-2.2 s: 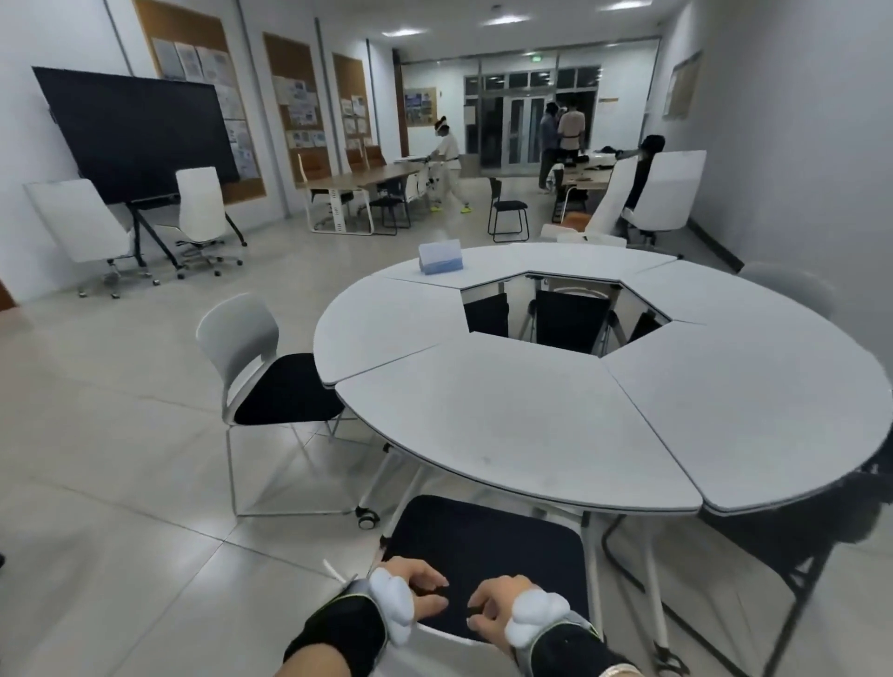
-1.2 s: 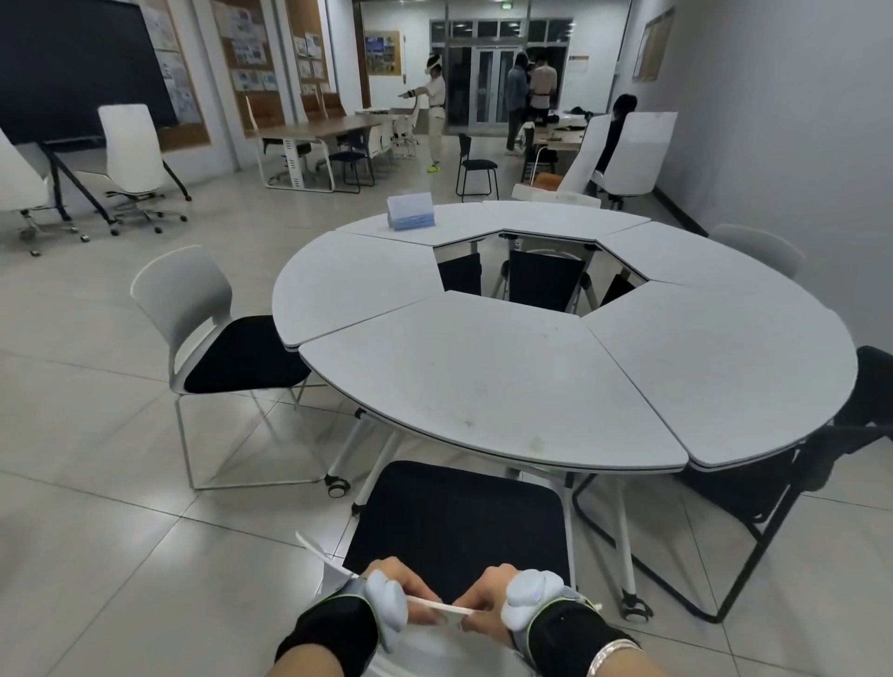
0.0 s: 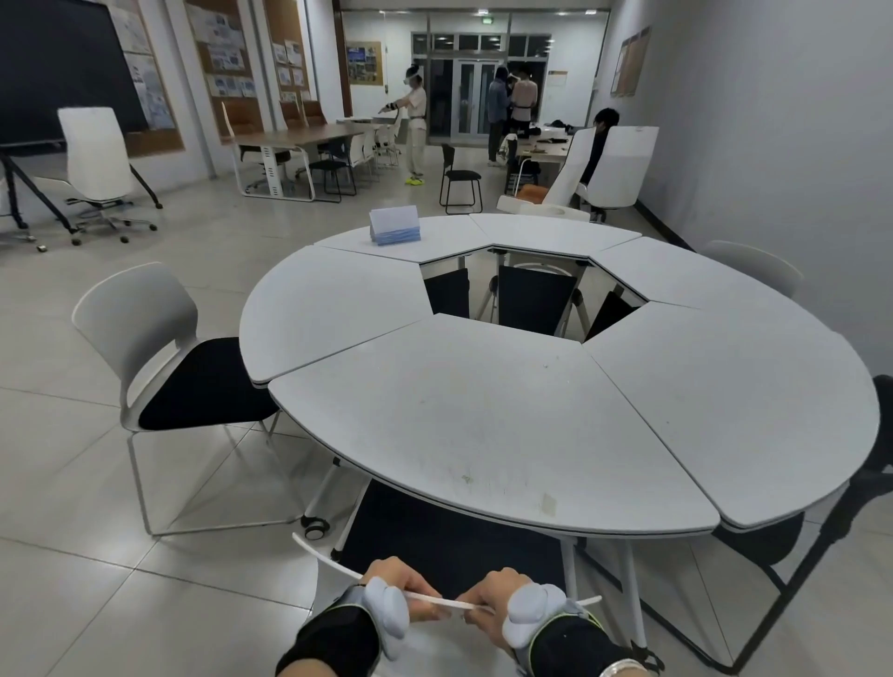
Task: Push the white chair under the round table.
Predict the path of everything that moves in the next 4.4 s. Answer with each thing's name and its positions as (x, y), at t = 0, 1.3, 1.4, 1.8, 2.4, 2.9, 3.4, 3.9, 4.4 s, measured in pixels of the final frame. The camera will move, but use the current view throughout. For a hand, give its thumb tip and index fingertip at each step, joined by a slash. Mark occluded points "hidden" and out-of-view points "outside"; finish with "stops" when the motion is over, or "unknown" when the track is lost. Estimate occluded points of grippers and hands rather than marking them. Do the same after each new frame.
white chair with black seat: (452, 575) (454, 572) (359, 536) stops
left hand: (453, 612)/(448, 604) (461, 570)/(464, 569) (462, 548)/(462, 548) (398, 424)/(390, 424) (211, 346)/(207, 350) outside outside outside outside
right hand: (469, 603)/(452, 604) (469, 568)/(459, 567) (465, 556)/(461, 559) (399, 413)/(397, 421) (223, 338)/(229, 354) outside outside outside outside

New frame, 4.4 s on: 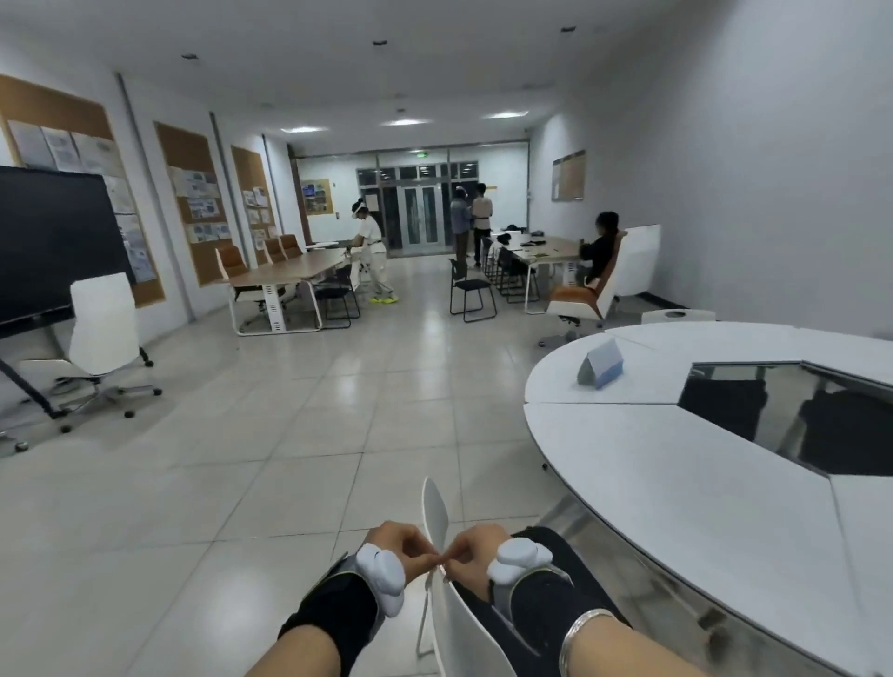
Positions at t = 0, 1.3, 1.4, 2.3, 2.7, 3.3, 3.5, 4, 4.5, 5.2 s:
white chair with black seat: (486, 611) (486, 611) (486, 611) (510, 610) (524, 597) (548, 584) (553, 581) (566, 574) (577, 568) (586, 565)
left hand: (440, 560)/(435, 561) (448, 505)/(463, 503) (442, 525)/(461, 520) (451, 545)/(446, 559) (467, 527)/(469, 546) (497, 516)/(493, 534) (503, 514)/(499, 532) (522, 505)/(520, 522) (540, 498)/(535, 517) (562, 489)/(559, 505)
right hand: (448, 558)/(440, 567) (458, 517)/(462, 522) (446, 534)/(457, 539) (454, 531)/(452, 572) (469, 520)/(468, 560) (496, 506)/(492, 545) (503, 504)/(498, 542) (521, 493)/(522, 534) (538, 487)/(543, 525) (560, 480)/(563, 517)

